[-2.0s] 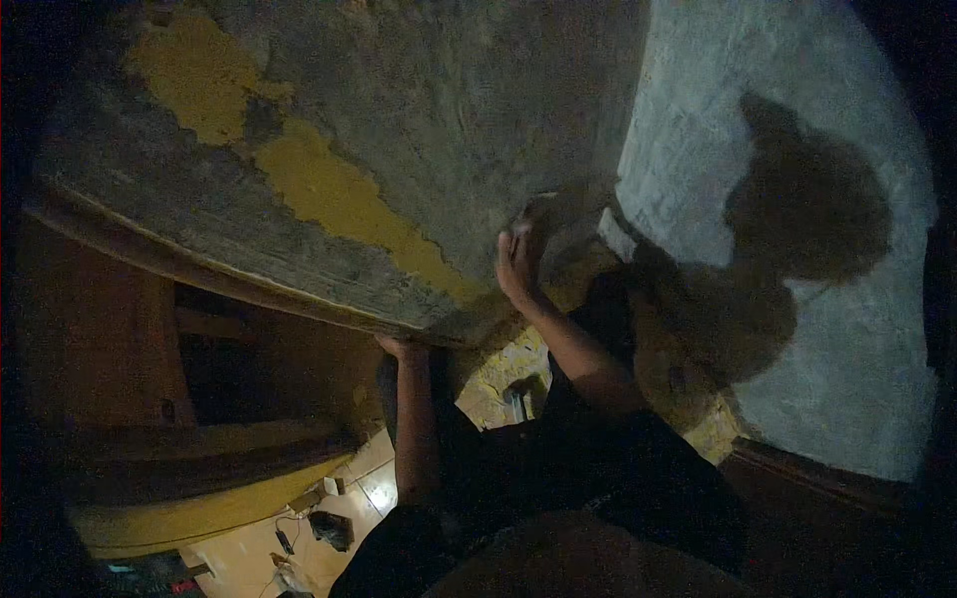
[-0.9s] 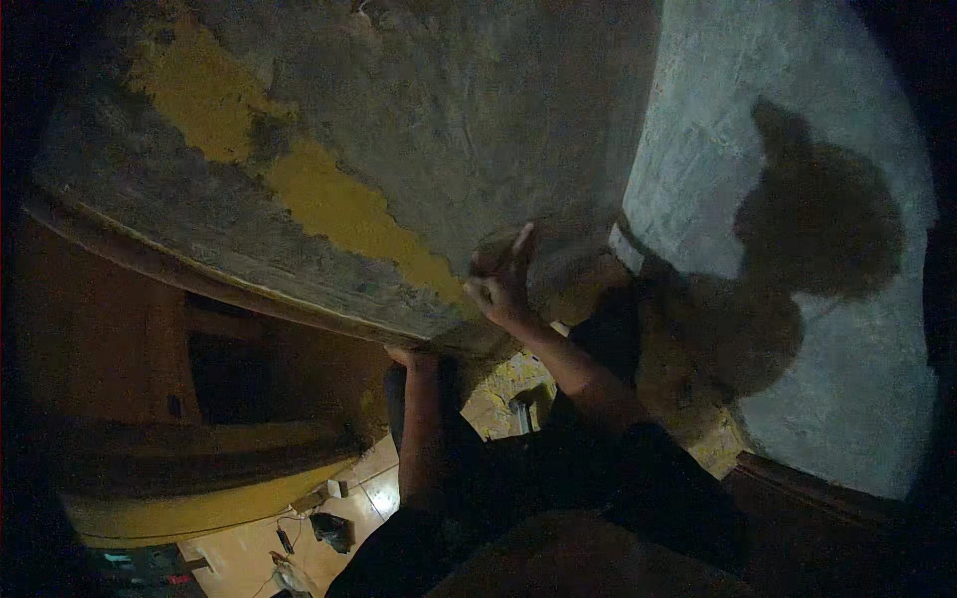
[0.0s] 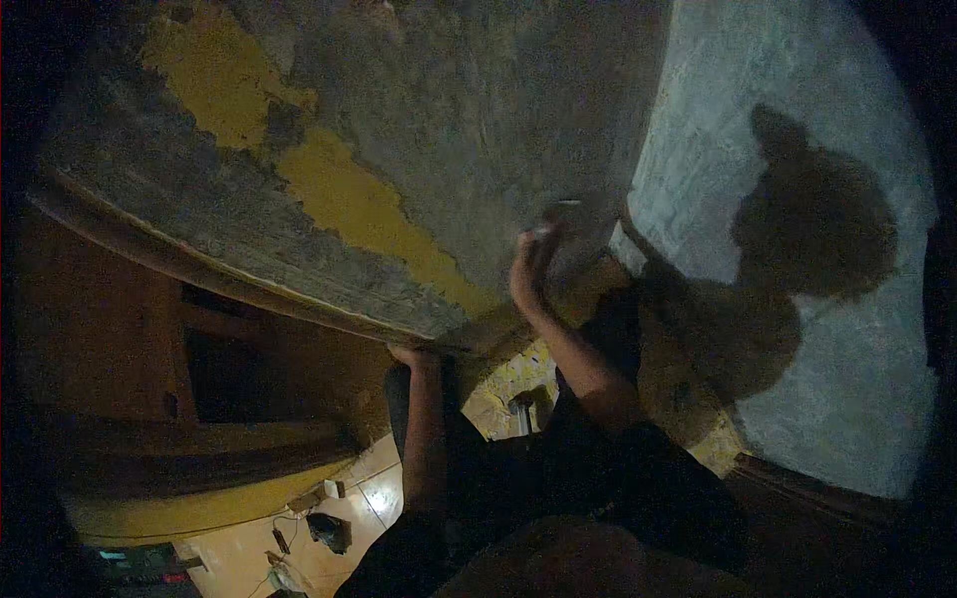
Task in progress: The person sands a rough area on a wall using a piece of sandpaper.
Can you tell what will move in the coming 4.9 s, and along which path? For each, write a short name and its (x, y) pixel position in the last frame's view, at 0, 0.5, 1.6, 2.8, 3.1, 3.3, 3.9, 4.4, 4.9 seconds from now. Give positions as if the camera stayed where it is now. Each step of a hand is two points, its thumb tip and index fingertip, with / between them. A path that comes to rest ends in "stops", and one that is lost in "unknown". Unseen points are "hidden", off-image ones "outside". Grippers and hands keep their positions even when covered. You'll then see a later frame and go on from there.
folded piece of sandpaper: (555, 220) (553, 219) (533, 231) (498, 250) (484, 263) (561, 210) (543, 220) (529, 235) (523, 230)
left hand: (403, 326)/(395, 309) (382, 326)/(393, 306) (383, 331)/(394, 316) (379, 335)/(390, 315) (376, 338)/(386, 318) (386, 329)/(396, 307) (387, 328)/(400, 312) (381, 333)/(394, 317) (387, 337)/(396, 326)
right hand: (479, 267)/(489, 252) (512, 250)/(514, 254) (495, 261)/(503, 251) (482, 263)/(500, 239) (477, 278)/(488, 245) (512, 240)/(533, 223) (499, 258)/(512, 241) (492, 265)/(500, 255) (501, 257)/(514, 242)

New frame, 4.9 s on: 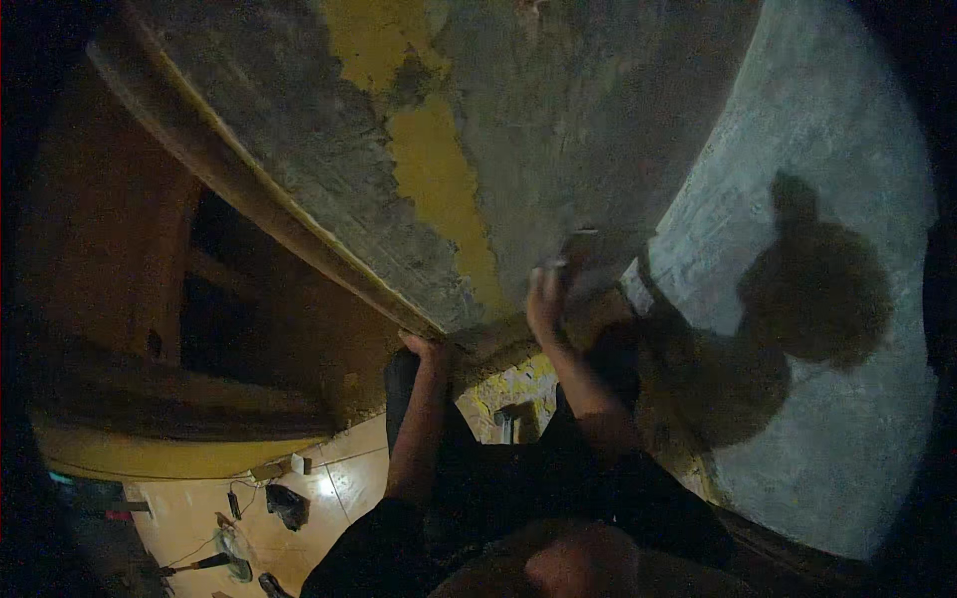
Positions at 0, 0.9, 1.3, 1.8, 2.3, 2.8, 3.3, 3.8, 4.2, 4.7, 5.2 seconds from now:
folded piece of sandpaper: (576, 248) (591, 258) (628, 247) (574, 268) (586, 269) (587, 250) (558, 283) (554, 267) (547, 280) (580, 259) (570, 272)
left hand: (416, 316)/(427, 309) (436, 322)/(450, 306) (414, 317)/(427, 301) (426, 313)/(437, 299) (436, 317)/(451, 302) (412, 316)/(426, 303) (426, 315)/(436, 302) (423, 315)/(435, 300) (423, 318)/(435, 302) (426, 316)/(441, 303) (435, 313)/(450, 298)
right hand: (550, 267)/(564, 257) (551, 275)/(564, 258) (564, 256)/(567, 253) (541, 280)/(555, 267) (551, 281)/(555, 273) (510, 292)/(520, 280) (515, 297)/(526, 285) (519, 291)/(540, 268) (509, 301)/(528, 284) (523, 287)/(539, 273) (528, 297)/(547, 276)

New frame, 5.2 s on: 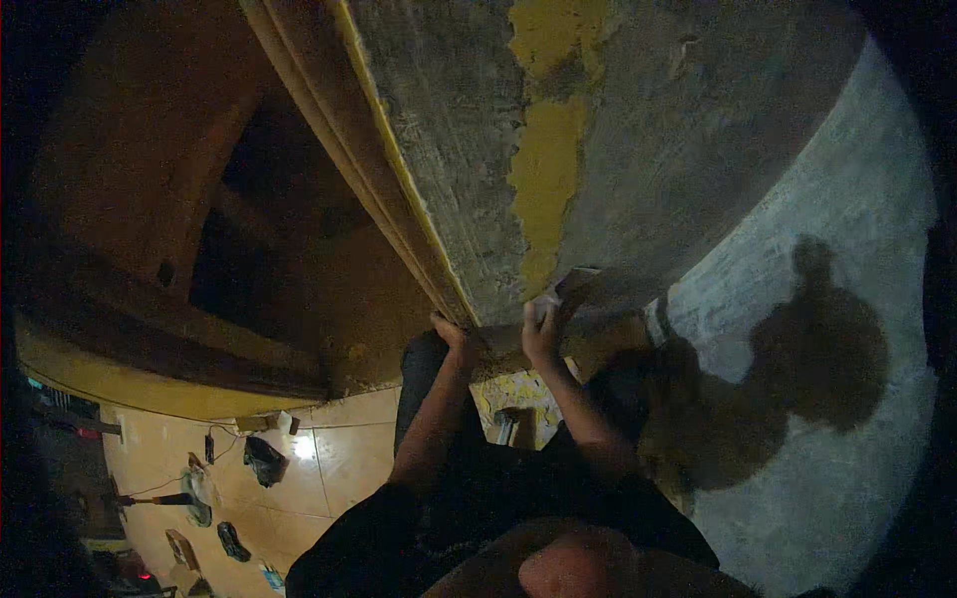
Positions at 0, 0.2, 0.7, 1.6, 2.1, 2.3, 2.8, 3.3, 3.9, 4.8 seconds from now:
folded piece of sandpaper: (574, 286) (586, 282) (608, 301) (583, 295) (596, 293) (587, 295) (611, 294) (580, 291) (593, 291) (631, 270)
left hand: (430, 306)/(447, 293) (406, 313)/(421, 301) (413, 311)/(428, 296) (412, 309)/(427, 295) (425, 300)/(441, 285) (412, 305)/(432, 286) (416, 304)/(433, 290) (408, 305)/(425, 287) (411, 306)/(424, 293) (428, 305)/(442, 294)
right hand: (529, 304)/(550, 286) (548, 285)/(568, 275) (603, 329)/(608, 298) (595, 285)/(580, 299) (608, 325)/(600, 301) (598, 293)/(589, 298) (602, 289)/(604, 292) (566, 292)/(580, 293) (569, 289)/(581, 288) (558, 291)/(592, 274)

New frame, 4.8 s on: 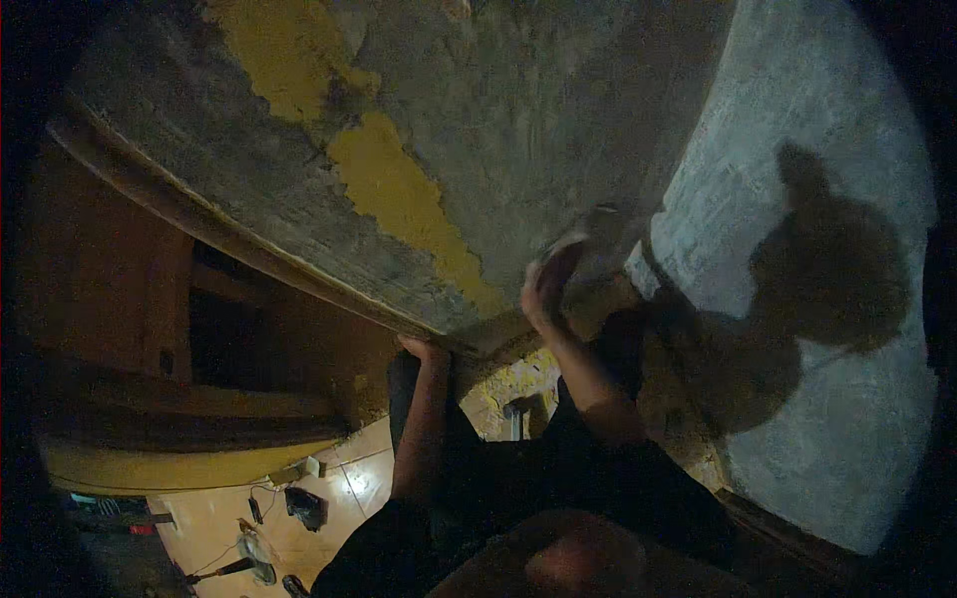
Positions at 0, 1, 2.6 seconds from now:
folded piece of sandpaper: (576, 235) (573, 233) (551, 255)
left hand: (395, 324)/(407, 309) (378, 329)/(388, 314) (381, 323)/(393, 305)
right hand: (506, 277)/(537, 251) (527, 249)/(552, 229) (580, 288)/(569, 257)

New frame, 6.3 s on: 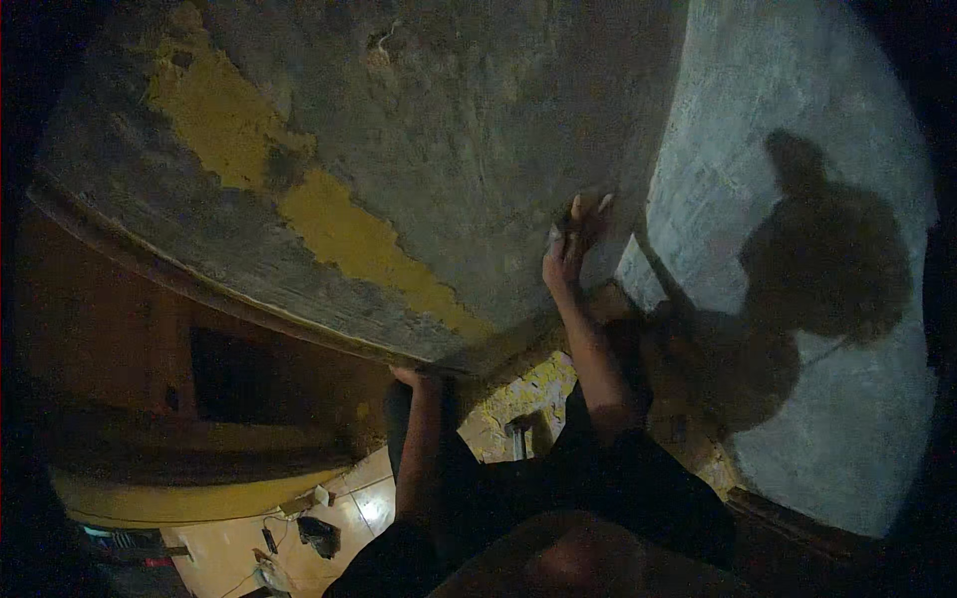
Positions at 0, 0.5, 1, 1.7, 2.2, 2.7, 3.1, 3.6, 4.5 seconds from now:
folded piece of sandpaper: (577, 221) (582, 216) (581, 206) (569, 217) (575, 213) (583, 199) (584, 225) (562, 236) (574, 237)
right hand: (560, 225)/(584, 192) (563, 223)/(581, 192) (562, 223)/(584, 189) (564, 234)/(592, 202) (560, 224)/(579, 200) (556, 220)/(568, 200) (568, 232)/(594, 210) (528, 252)/(544, 227) (537, 253)/(551, 221)

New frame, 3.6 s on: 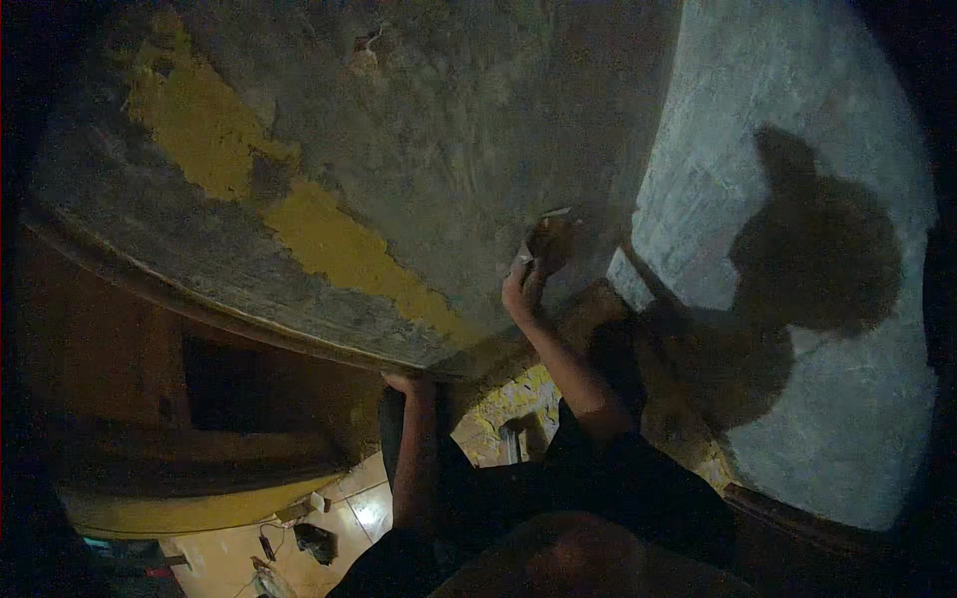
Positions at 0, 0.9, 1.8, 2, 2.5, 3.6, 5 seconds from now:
folded piece of sandpaper: (547, 236) (560, 237) (518, 233) (540, 235) (530, 240) (523, 227) hidden

